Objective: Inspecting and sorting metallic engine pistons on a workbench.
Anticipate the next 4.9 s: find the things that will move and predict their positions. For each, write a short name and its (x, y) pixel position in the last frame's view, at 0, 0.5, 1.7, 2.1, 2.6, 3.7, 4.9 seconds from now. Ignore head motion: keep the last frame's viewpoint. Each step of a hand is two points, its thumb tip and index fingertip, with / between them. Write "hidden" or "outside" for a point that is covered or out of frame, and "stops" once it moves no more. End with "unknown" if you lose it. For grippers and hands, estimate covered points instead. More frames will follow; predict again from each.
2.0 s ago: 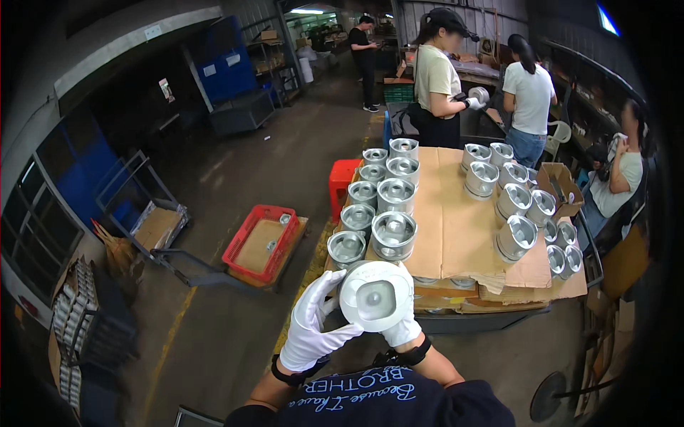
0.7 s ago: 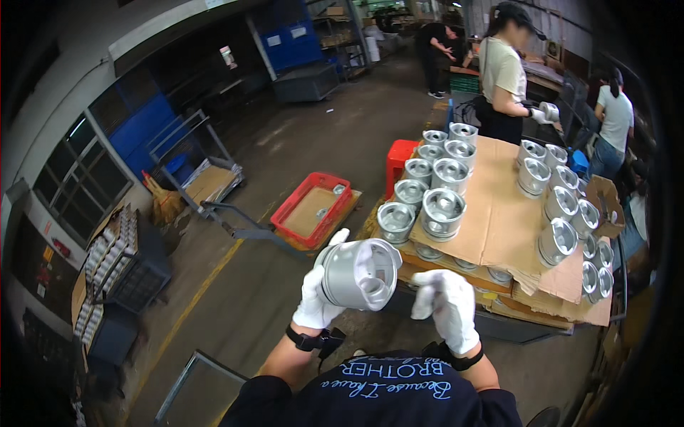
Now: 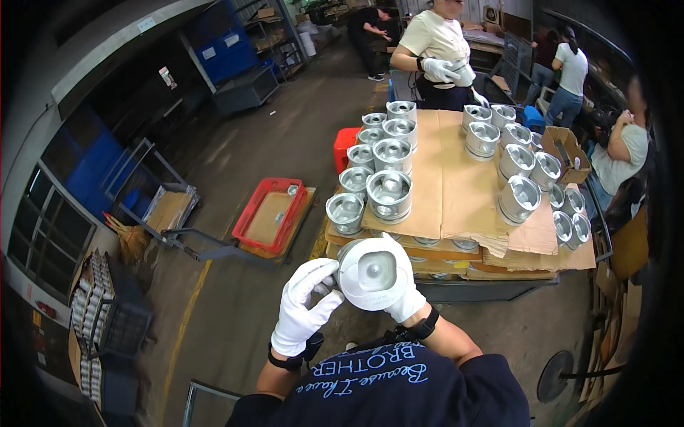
silver metal piston: (372, 273) (355, 268) (332, 266) (346, 262) (345, 271) (335, 295) (264, 299)
black marker pen: hidden hidden hidden hidden hidden (569, 147) (298, 311)
left hand: (342, 298)/(335, 267) (324, 301)/(305, 264) (296, 264)/(307, 244) (316, 264)/(319, 244) (285, 251)/(327, 235) (344, 263)/(381, 237) (224, 309)/(246, 281)
right hand: (385, 239)/(360, 244) (366, 232)/(345, 241) (331, 302)/(343, 251) (333, 306)/(340, 253) (341, 293)/(364, 222) (577, 160)/(579, 155) (308, 321)/(323, 319)

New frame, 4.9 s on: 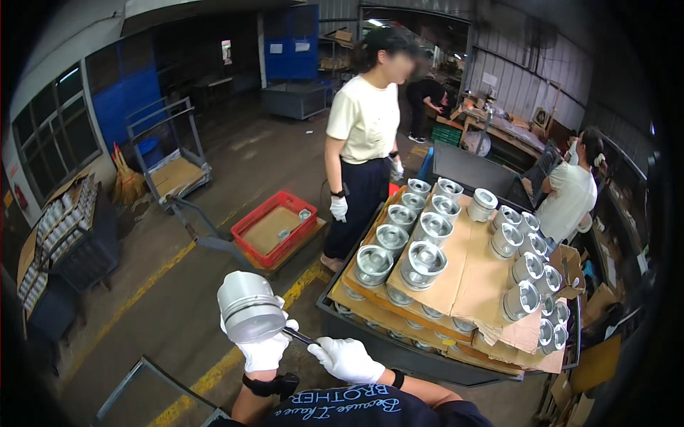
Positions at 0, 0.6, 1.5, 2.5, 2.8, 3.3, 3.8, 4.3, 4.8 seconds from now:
silver metal piston: (251, 307) (245, 264) (275, 283) (274, 230) stops
black marker pen: (302, 337) (339, 291) (319, 261) (280, 243) (277, 236) (302, 241) (549, 293) (570, 265) hidden
left hand: (231, 310)/(264, 292) (216, 250)/(235, 232) (244, 245)/(257, 244) (259, 218)/(267, 216) (260, 205)/(267, 204) (274, 197)/(281, 209) (357, 239)/(376, 239) (399, 289)/(403, 281) (446, 309)/(448, 308)
right hand: (310, 351)/(322, 353) (348, 302)/(341, 298) (325, 267)/(328, 261) (284, 251)/(284, 241) (280, 246)/(281, 234) (309, 256)/(313, 245) (547, 311)/(549, 305) (568, 269)/(571, 269) (503, 320)/(512, 309)

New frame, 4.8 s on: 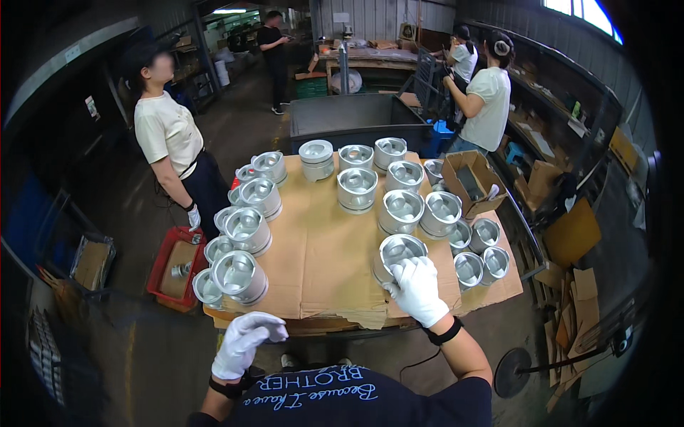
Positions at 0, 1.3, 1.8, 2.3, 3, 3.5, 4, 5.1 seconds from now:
silver metal piston: (400, 259) (239, 372) (213, 387) (305, 352) (320, 329) (290, 338) (260, 347) (229, 368)
left hand: (264, 331)/(278, 322) (240, 401)/(186, 349) (204, 404)/(194, 347) (308, 387)/(272, 350) (301, 385)/(283, 348) (280, 393)/(247, 346) (260, 391)/(245, 352) (217, 375)/(234, 348)
right hand: (390, 287)/(393, 272) (264, 333)/(240, 335) (235, 393)/(235, 385) (315, 299)/(293, 310) (330, 292)/(312, 303) (297, 293)/(267, 313) (278, 288)/(246, 305) (251, 368)/(238, 337)

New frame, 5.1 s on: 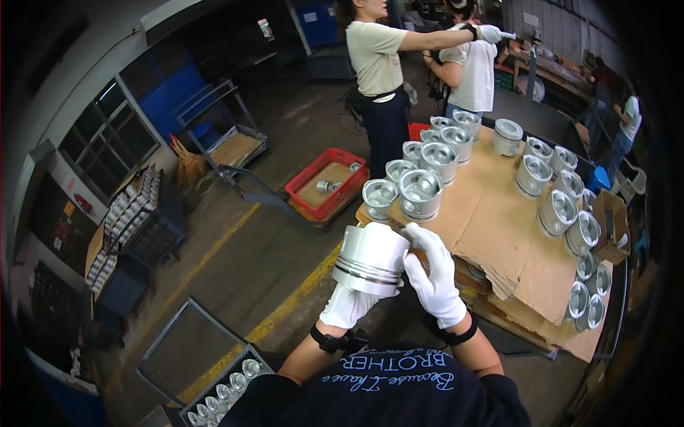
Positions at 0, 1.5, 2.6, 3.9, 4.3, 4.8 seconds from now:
silver metal piston: (371, 259) (413, 259) (446, 258) (476, 297) (498, 288) (507, 203)
left hand: (357, 259)/(385, 246) (417, 297)/(388, 231) (435, 300)/(415, 227) (474, 325)/(477, 261) (504, 315)/(498, 260) (438, 231)/(427, 185)
right hand: (402, 262)/(411, 229) (462, 279)/(416, 250) (456, 258)/(433, 240) (495, 277)/(503, 251) (488, 321)/(497, 307) (505, 215)/(509, 197)

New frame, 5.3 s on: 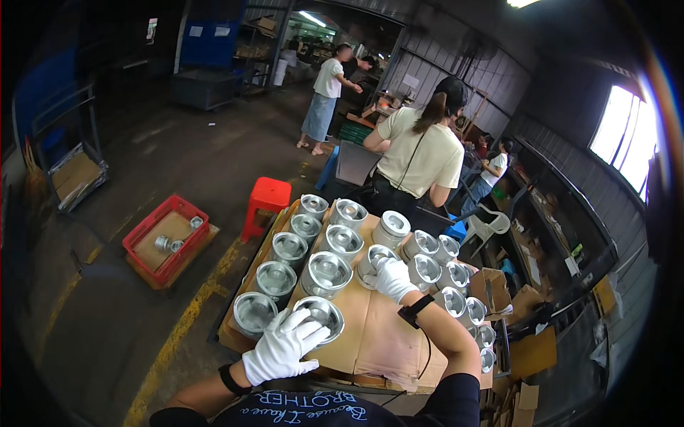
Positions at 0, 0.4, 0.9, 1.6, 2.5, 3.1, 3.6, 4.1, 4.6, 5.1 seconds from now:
silver metal piston: (423, 272) (423, 272) (414, 273) (393, 327) (417, 348) (418, 369) (360, 396) (291, 422) (283, 423) (293, 407)
left hand: (317, 364)/(326, 331) (313, 357)/(322, 335) (307, 350)/(315, 338) (310, 352)/(317, 331) (365, 395)/(363, 369) (416, 422)/(415, 396) outside/(339, 410) (238, 402)/(310, 396) (217, 418)/(271, 388) (246, 426)/(265, 389)
right hand: (368, 278)/(373, 259) (417, 285)/(419, 277) (417, 288)/(420, 276) (412, 360)/(414, 335) (436, 359)/(432, 341) (447, 362)/(431, 353) (404, 361)/(359, 365) (383, 423)/(339, 392) outside/(342, 424) (316, 422)/(337, 397)

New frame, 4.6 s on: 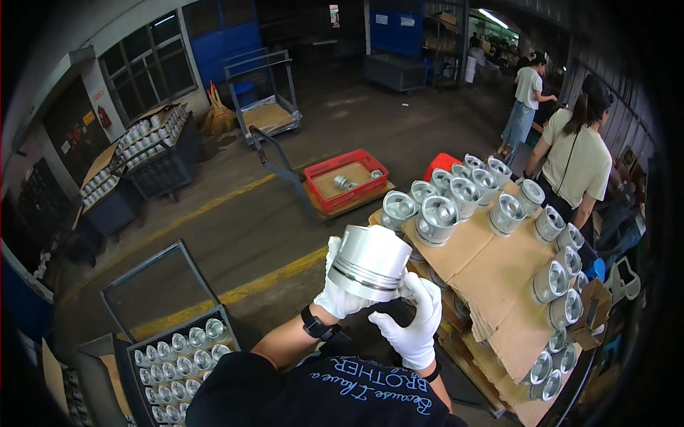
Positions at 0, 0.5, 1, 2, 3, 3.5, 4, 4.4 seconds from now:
silver metal piston: (369, 263) (385, 258) (405, 270) (413, 283) (411, 281) (410, 292) (398, 300) (408, 297)
left hand: (326, 236)/(380, 232) (342, 241)/(375, 234) (371, 250)/(393, 242) (393, 286)/(387, 244) (381, 284)/(380, 250) (386, 314)/(389, 253) (396, 330)/(386, 261) (396, 316)/(395, 261)
right hand: (368, 316)/(410, 275) (391, 288)/(423, 257) (408, 290)/(431, 267) (409, 296)/(420, 280) (402, 301)/(401, 300) (405, 311)/(413, 302) (395, 317)/(398, 309) (411, 310)/(454, 284)

